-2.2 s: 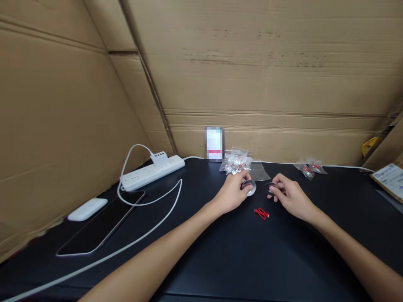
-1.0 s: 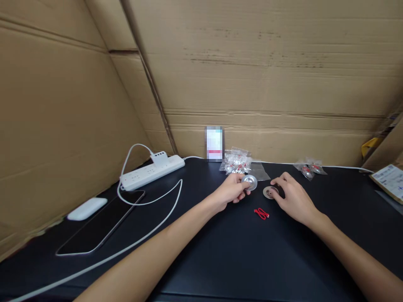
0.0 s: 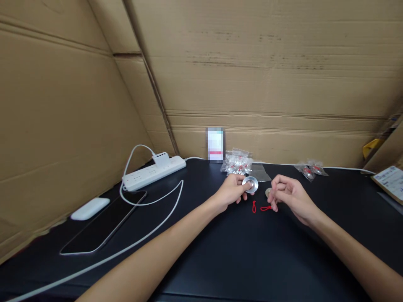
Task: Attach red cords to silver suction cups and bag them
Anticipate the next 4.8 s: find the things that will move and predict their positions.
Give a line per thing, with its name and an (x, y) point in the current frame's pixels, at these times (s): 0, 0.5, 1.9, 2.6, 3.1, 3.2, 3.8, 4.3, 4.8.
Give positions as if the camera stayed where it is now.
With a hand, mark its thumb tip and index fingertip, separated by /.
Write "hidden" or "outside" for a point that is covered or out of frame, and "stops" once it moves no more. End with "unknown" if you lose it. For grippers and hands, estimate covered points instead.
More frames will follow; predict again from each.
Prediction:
silver suction cup: (251, 185) (249, 184) (263, 185) (266, 186) (264, 187) (262, 187) (267, 186) (269, 189) (245, 188)
red cord loop: (266, 208) hidden (276, 187) (273, 190) (272, 192) (271, 192) (263, 189) (270, 191) hidden
left hand: (254, 184)/(255, 189) (255, 183)/(254, 188) (267, 189)/(272, 189) (270, 192)/(276, 190) (263, 188)/(263, 193) (262, 188)/(261, 193) (262, 185)/(261, 191) (267, 185)/(265, 190) (245, 185)/(246, 190)
right hand: (271, 193)/(276, 191) (258, 208)/(250, 211) (271, 186)/(270, 190) (271, 189)/(267, 190) (268, 191)/(263, 193) (267, 191)/(262, 191) (262, 197)/(265, 176) (262, 198)/(263, 179) (274, 190)/(272, 188)

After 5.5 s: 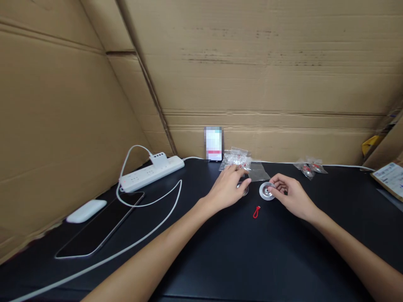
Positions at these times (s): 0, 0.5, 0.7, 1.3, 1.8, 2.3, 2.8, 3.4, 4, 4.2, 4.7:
silver suction cup: (267, 191) (245, 176) (245, 172) (255, 179) (261, 183) (262, 186) (260, 187) (261, 191) (263, 186) (266, 182) (267, 179)
red cord loop: (256, 212) (256, 212) (255, 215) (265, 188) (272, 184) (271, 185) (270, 188) (264, 188) (264, 185) (267, 181) (268, 177)
left hand: (250, 180)/(250, 177) (248, 175)/(250, 178) (246, 172)/(247, 175) (259, 182)/(261, 183) (266, 189)/(271, 188) (269, 190)/(273, 190) (265, 189)/(263, 190) (266, 188)/(262, 192) (253, 178)/(254, 184) (241, 177)/(241, 174) (245, 184)/(243, 183)
right hand: (268, 188)/(269, 188) (261, 202)/(255, 199) (258, 215)/(254, 216) (267, 188)/(265, 189) (270, 185)/(265, 187) (271, 185)/(267, 188) (267, 190)/(262, 191) (262, 191)/(262, 189) (268, 186)/(264, 183) (272, 180)/(267, 179) (276, 173)/(269, 179)

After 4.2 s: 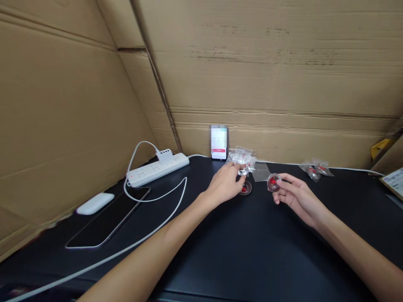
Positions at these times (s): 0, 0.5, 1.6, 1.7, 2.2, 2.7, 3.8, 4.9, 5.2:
silver suction cup: (246, 188) (247, 186) (263, 186) (264, 186) (267, 185) (270, 191) (270, 183) (280, 174) (277, 176)
silver suction cup: (274, 183) (275, 179) (268, 182) (268, 182) (269, 186) (270, 194) (269, 185) (278, 175) (275, 177)
red cord loop: (244, 190) hidden hidden hidden (270, 190) (275, 190) (272, 185) (283, 176) (279, 179)
clear zip bag: (261, 172) (261, 172) (261, 172) (261, 172) (261, 172) (261, 172) (263, 170) (263, 180) (264, 182)
left hand: (246, 176)/(246, 173) (250, 183)/(247, 183) (266, 183)/(270, 185) (266, 183)/(269, 184) (270, 185)/(273, 183) (269, 190)/(276, 188) (261, 179)/(264, 184) (255, 171)/(254, 172) (257, 171)/(256, 171)
right hand: (278, 181)/(273, 180) (282, 173)/(275, 180) (270, 192)/(263, 182) (270, 192)/(263, 182) (268, 190)/(271, 172) (270, 192)/(266, 188) (276, 184)/(274, 183) (284, 176)/(284, 173) (281, 180)/(280, 178)

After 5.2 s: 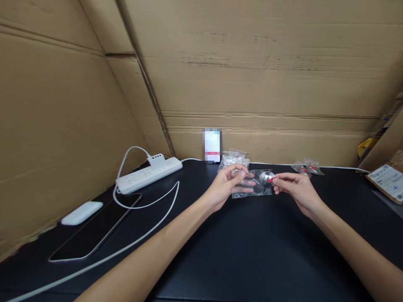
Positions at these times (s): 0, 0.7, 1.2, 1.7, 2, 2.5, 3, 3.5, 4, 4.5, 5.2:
silver suction cup: (266, 178) (260, 187) (259, 192) (246, 179) (263, 189) (267, 204) (268, 204) (263, 202) (263, 208) (262, 217) (259, 211)
silver suction cup: (267, 179) (260, 188) (260, 193) (247, 181) (264, 190) (267, 206) (268, 205) (263, 204) (264, 209) (263, 218) (260, 213)
red cord loop: (270, 180) (263, 190) (260, 193) (246, 177) (262, 188) (267, 202) (268, 202) (263, 200) (263, 206) (262, 214) (258, 207)
clear zip bag: (253, 184) (256, 189) (259, 193) (255, 176) (264, 182) (264, 195) (265, 198) (260, 197) (261, 203) (260, 213) (258, 207)
left hand: (249, 173)/(248, 173) (258, 184)/(263, 179) (261, 186)/(267, 181) (246, 170)/(249, 164) (260, 185)/(259, 177) (258, 180)/(261, 183) (256, 180)/(257, 184) (257, 184)/(260, 178) (262, 191)/(262, 195) (260, 197)/(257, 206) (250, 195)/(252, 199)
right hand: (273, 181)/(272, 179) (265, 189)/(263, 189) (265, 191)/(261, 196) (264, 183)/(265, 183) (270, 182)/(269, 183) (270, 181)/(268, 177) (273, 181)/(271, 180) (269, 185)/(272, 176) (265, 191)/(264, 192) (261, 197)/(262, 201) (266, 193)/(267, 196)

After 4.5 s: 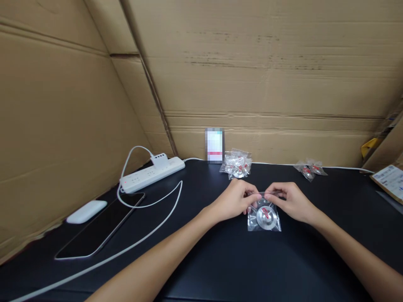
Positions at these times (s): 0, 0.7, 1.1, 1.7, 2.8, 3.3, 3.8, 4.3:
silver suction cup: (266, 217) (263, 212) (263, 201) (248, 176) (235, 177) (232, 176) (229, 175) (225, 174)
silver suction cup: (266, 218) (264, 213) (263, 202) (248, 177) hidden hidden hidden hidden
red cord loop: (266, 214) (262, 207) (263, 198) (248, 175) (234, 174) (231, 173) (229, 172) (226, 171)
clear zip bag: (264, 213) (261, 208) (261, 196) (249, 175) (235, 174) (229, 173) (229, 170) (224, 171)
clear zip bag: (307, 171) (307, 171) (307, 171) (307, 171) (307, 171) (307, 171) (304, 172) (268, 180)
left hand: (263, 197)/(260, 207) (253, 195)/(255, 199) (257, 198)/(256, 196) (243, 171)/(240, 172) (233, 176)/(235, 168) (227, 174)/(232, 171) (231, 174)/(235, 170) (268, 191)/(270, 174)
right hand: (265, 197)/(265, 201) (269, 193)/(270, 196) (272, 185)/(273, 186) (279, 174)/(274, 177) (270, 185)/(269, 190) (284, 179)/(281, 180) (303, 178)/(302, 174) (273, 185)/(270, 178)

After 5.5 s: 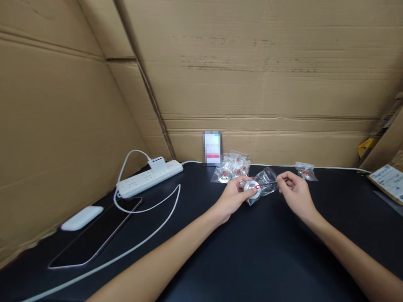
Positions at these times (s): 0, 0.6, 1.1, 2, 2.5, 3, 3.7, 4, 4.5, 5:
clear zip bag: (260, 185) (257, 180) (264, 188) (253, 179) (256, 176) stops
silver suction cup: (253, 190) (249, 182) (270, 188) (281, 175) (263, 191) (247, 178) (259, 190) (255, 192) (248, 194) (252, 202)
silver suction cup: (253, 191) (249, 183) (270, 189) (280, 177) (264, 194) (270, 188) (270, 200) stops
red cord loop: (258, 188) (254, 183) (264, 193) (285, 177) (264, 191) (244, 177) (259, 181) (265, 183) (276, 186) (259, 217)
red cord loop: hidden hidden hidden hidden hidden (270, 190) (270, 195) (270, 198) (269, 202) hidden
left hand: (261, 189)/(257, 183) (255, 181)/(255, 178) (263, 191)/(259, 186) (250, 185)/(249, 184) (267, 203)/(267, 180) (250, 181)/(255, 186) (264, 187)/(265, 198) (262, 191)/(266, 194) (249, 189)/(251, 194) (249, 198)/(249, 197)
right hand: (277, 178)/(277, 184) (274, 180)/(270, 180) (266, 191)/(263, 187) (286, 173)/(286, 174) (266, 185)/(267, 188) (271, 183)/(274, 188) (263, 197)/(258, 197) (263, 199)/(264, 204) (275, 186)/(276, 193) (266, 210)/(268, 216)

